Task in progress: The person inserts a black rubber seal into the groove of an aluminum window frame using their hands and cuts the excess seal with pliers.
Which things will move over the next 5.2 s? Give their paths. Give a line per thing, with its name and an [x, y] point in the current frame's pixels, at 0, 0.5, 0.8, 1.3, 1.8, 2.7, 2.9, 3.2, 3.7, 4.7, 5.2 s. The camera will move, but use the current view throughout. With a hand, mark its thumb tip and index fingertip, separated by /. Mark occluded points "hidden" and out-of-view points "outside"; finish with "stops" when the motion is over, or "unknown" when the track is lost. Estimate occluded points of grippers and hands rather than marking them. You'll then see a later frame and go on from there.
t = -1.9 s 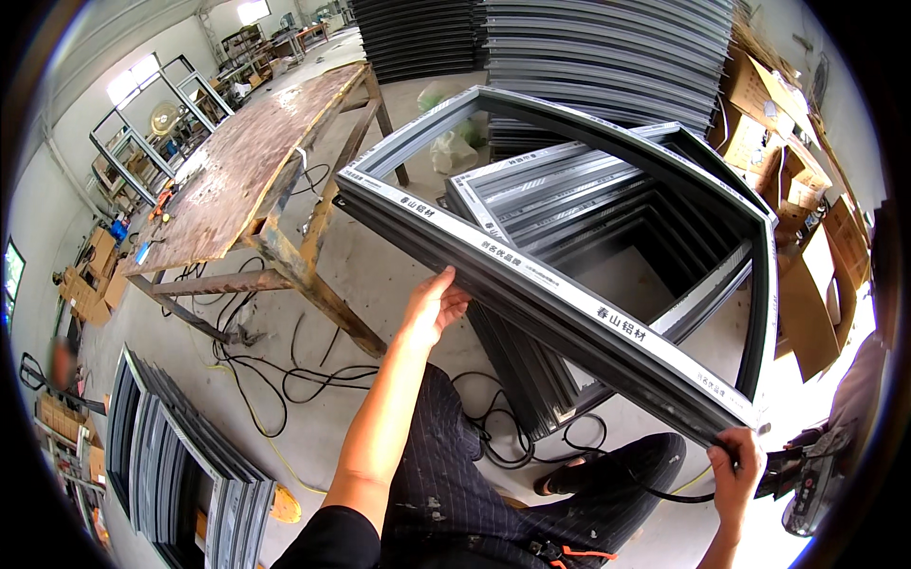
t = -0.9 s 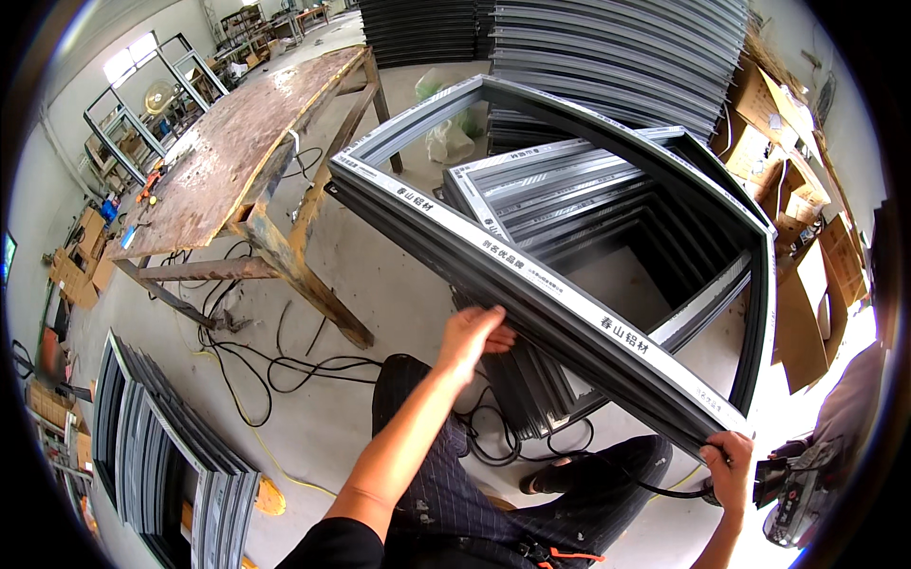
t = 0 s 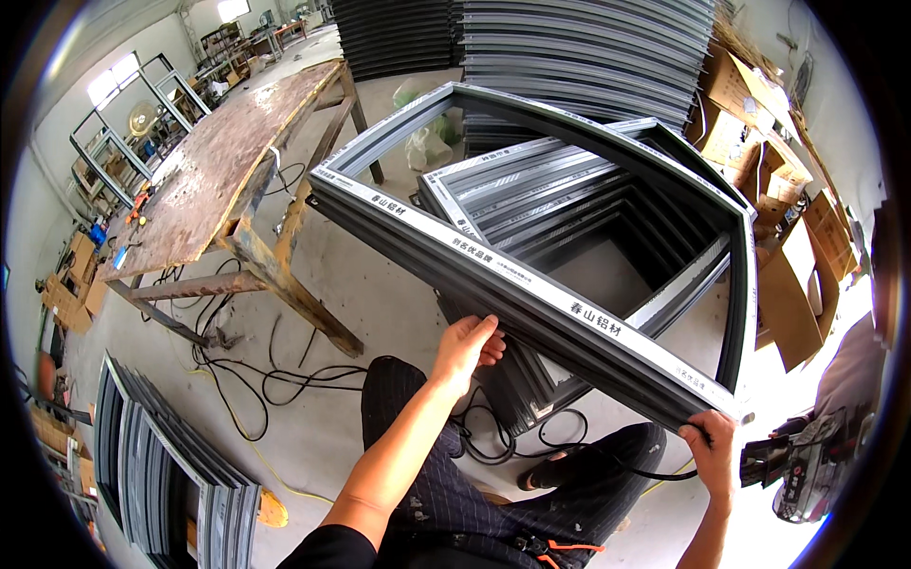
gray aluminum window frame: [549, 249] [552, 250] [559, 258] [569, 266] [581, 278] [586, 279] [588, 280] stops
black rubber seal strip: [662, 477] [658, 375] [578, 386] [576, 445] [621, 508] [610, 507] [611, 512] [612, 507] stops
left hand: [493, 317]/[498, 335] [506, 321]/[506, 342] [464, 285]/[465, 305] [482, 289]/[487, 306] [497, 311]/[500, 333] [502, 334]/[506, 361] [517, 357]/[522, 380] [539, 388]/[544, 414] [556, 419]/[561, 446] [549, 403]/[551, 423] [565, 432]/[563, 453]
right hand: [684, 433]/[693, 428] [704, 392]/[709, 382] [637, 433]/[646, 408] [605, 509]/[613, 486] [636, 525]/[643, 516] [626, 522]/[628, 517] [628, 522]/[627, 518] [630, 518]/[629, 515] [629, 520]/[632, 515] [632, 524]/[640, 519] [632, 521]/[639, 516]

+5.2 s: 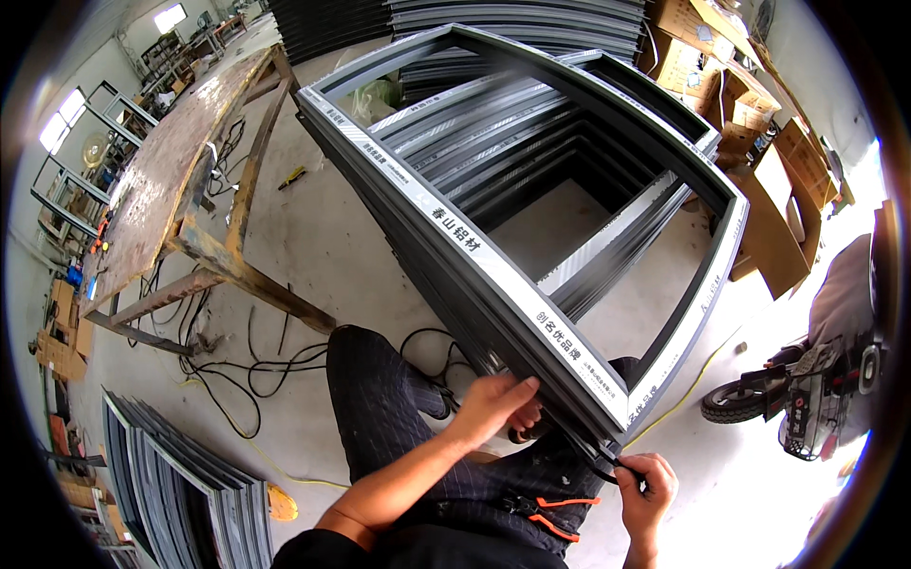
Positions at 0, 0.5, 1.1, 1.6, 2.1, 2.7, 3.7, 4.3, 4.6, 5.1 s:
gray aluminum window frame: [532, 216] [533, 214] [533, 219] [540, 222] [539, 224] [543, 208] [531, 204] [545, 202] [542, 192] [559, 201]
black rubber seal strip: [601, 455] [589, 470] [596, 464] [601, 460] [601, 460] [503, 538] stops
left hand: [528, 378]/[532, 402] [409, 240]/[424, 278] [545, 396]/[541, 415] [573, 426]/[568, 438] [576, 426]/[574, 448] [513, 275]/[444, 246] [520, 303]/[442, 264] [495, 233]/[469, 192] [565, 296]/[542, 255] [552, 297]/[554, 269]
right hand: [621, 470]/[627, 464] [615, 474]/[621, 469] [609, 472]/[618, 465] [608, 472]/[616, 464] [602, 476]/[612, 468] [651, 314]/[670, 326] [655, 362]/[664, 373] [699, 290]/[696, 322] [697, 292]/[700, 315] [696, 344]/[687, 364]

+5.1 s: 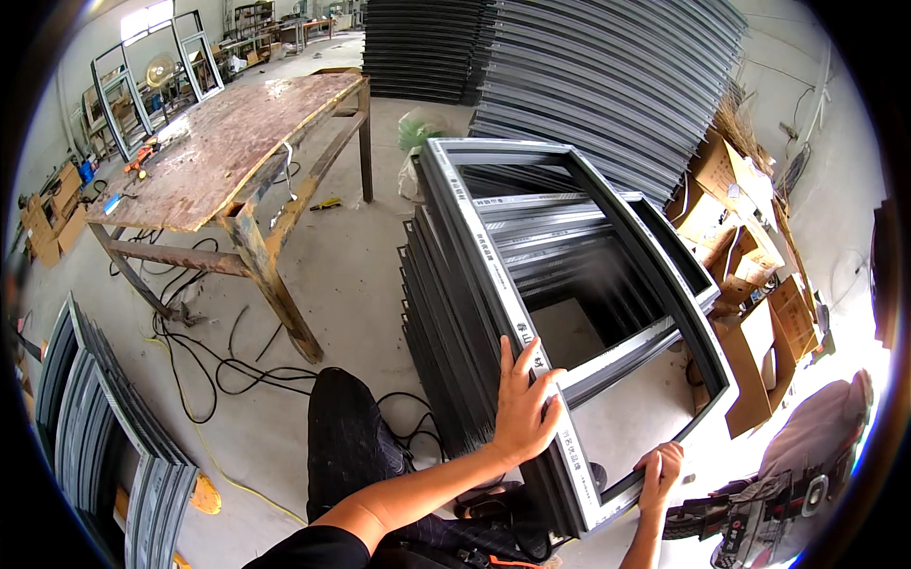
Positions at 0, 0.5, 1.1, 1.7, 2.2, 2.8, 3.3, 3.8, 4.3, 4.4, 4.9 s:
black rubber seal strip: [530, 549] [530, 549] [412, 431] [422, 413] [426, 417] [425, 422] [418, 418] [415, 413] [418, 409] [424, 409] [435, 439]
orange-handled pliers: [501, 562] [501, 562] [501, 562] outside [520, 525] [475, 465] [471, 464] [497, 486] [477, 562] [475, 561] [477, 549]
left hand: [554, 396]/[563, 376] [440, 331]/[441, 322] [441, 452]/[450, 460] [440, 448]/[449, 458] [442, 452]/[448, 463] [443, 450]/[440, 458] [439, 449]/[426, 451] [437, 447]/[432, 449] [435, 435]/[447, 440] [441, 430]/[451, 436] [447, 424]/[455, 431]
right hand: [654, 454]/[643, 469] [578, 397]/[578, 420] [497, 535]/[497, 519] outside/[486, 555] [539, 526]/[511, 508] [466, 485]/[484, 478] [467, 484]/[478, 469] [495, 501]/[507, 479] outside/[490, 559] [479, 559]/[492, 541] [441, 478]/[453, 476]

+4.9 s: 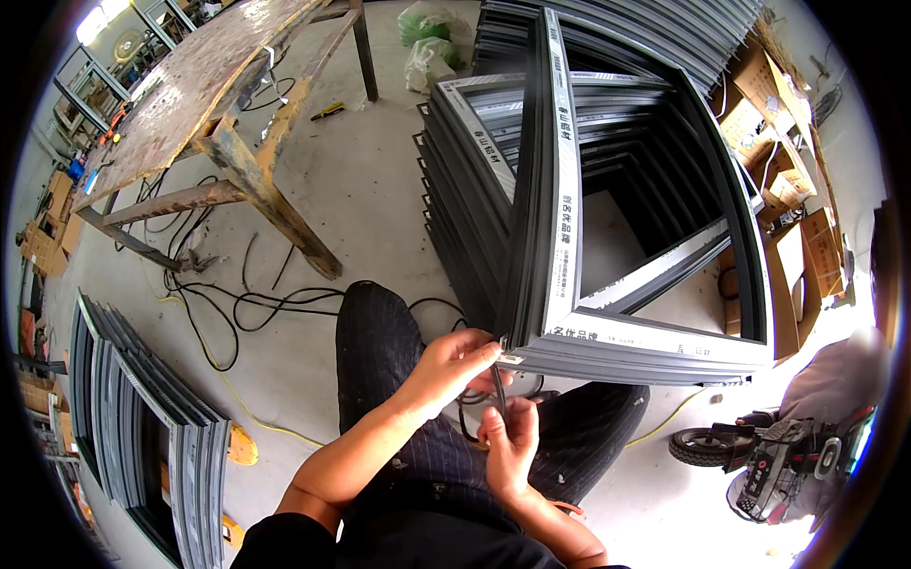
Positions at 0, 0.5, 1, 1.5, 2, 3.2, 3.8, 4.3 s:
black rubber seal strip: [498, 390] [471, 396] [518, 388] [527, 369] stops
left hand: [495, 346]/[504, 352] [497, 347]/[498, 354] [482, 347]/[499, 362] [497, 371]/[503, 368] [502, 358]/[503, 370] [504, 371]/[508, 368] [496, 359]/[499, 372] [504, 370]/[505, 382]
right hand: [489, 410]/[502, 406] [467, 421]/[442, 426] [534, 411]/[539, 390] [562, 387]/[549, 368] [560, 386]/[554, 370] [554, 385]/[554, 373] [561, 391]/[557, 366] [561, 397]/[554, 365]

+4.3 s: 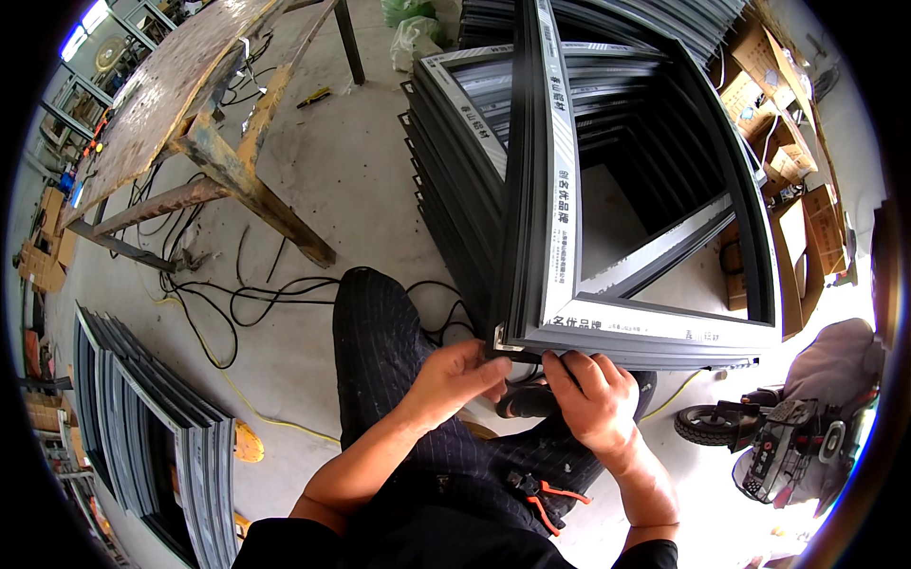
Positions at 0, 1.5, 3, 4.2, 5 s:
black rubber seal strip: [527, 358] [557, 349] [595, 349] [554, 344] [548, 343]
orange-handled pliers: [541, 492] [541, 492] [541, 492] [573, 473] [560, 439]
left hand: [501, 360]/[504, 372] [446, 294]/[449, 316] [595, 441]/[603, 423] [556, 421]/[552, 416] [548, 424]/[544, 417]
right hand: [563, 387]/[555, 355] [619, 391]/[630, 374] [609, 442]/[618, 432] [584, 482]/[561, 462] [540, 451]/[552, 429]

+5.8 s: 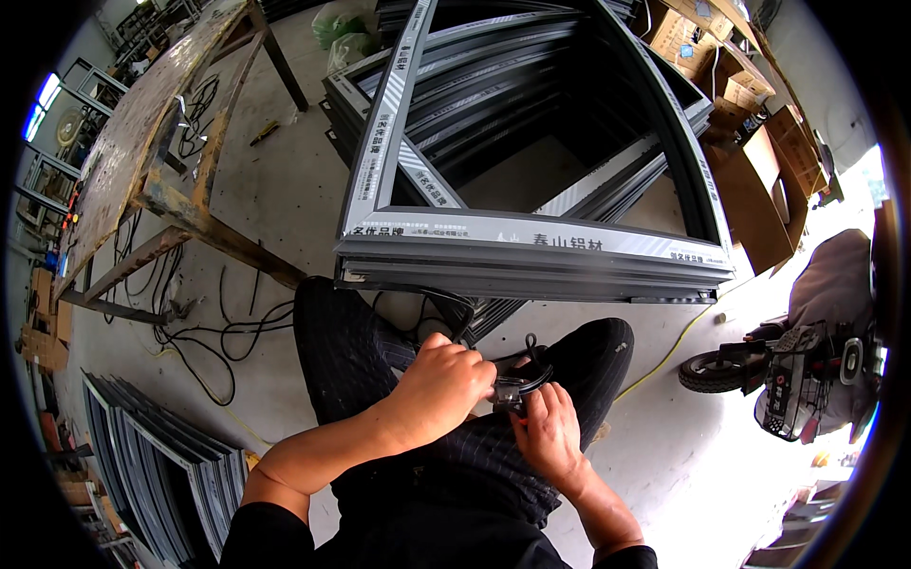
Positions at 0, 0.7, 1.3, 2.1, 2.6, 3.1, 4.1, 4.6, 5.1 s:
black rubber seal strip: [467, 310] [468, 308] [563, 313] [560, 302] [549, 309] [549, 306] [580, 300] [532, 295] [519, 293]
orange-handled pliers: [515, 398] [515, 475] [526, 471] stops
left hand: [490, 391]/[479, 385] [531, 372]/[546, 359] [510, 324]/[530, 293] [525, 310]/[549, 285] [522, 311]/[544, 293] [524, 310]/[542, 293] [571, 311]/[584, 293] [464, 306]/[481, 287] [466, 305]/[474, 289]
right hand: [515, 415]/[529, 399] [512, 487]/[527, 455] [617, 312]/[599, 307] [583, 321]/[575, 316] [577, 300]/[569, 306] [579, 294]/[575, 310] [602, 296]/[596, 306] [591, 294]/[587, 303] [572, 296]/[570, 302]

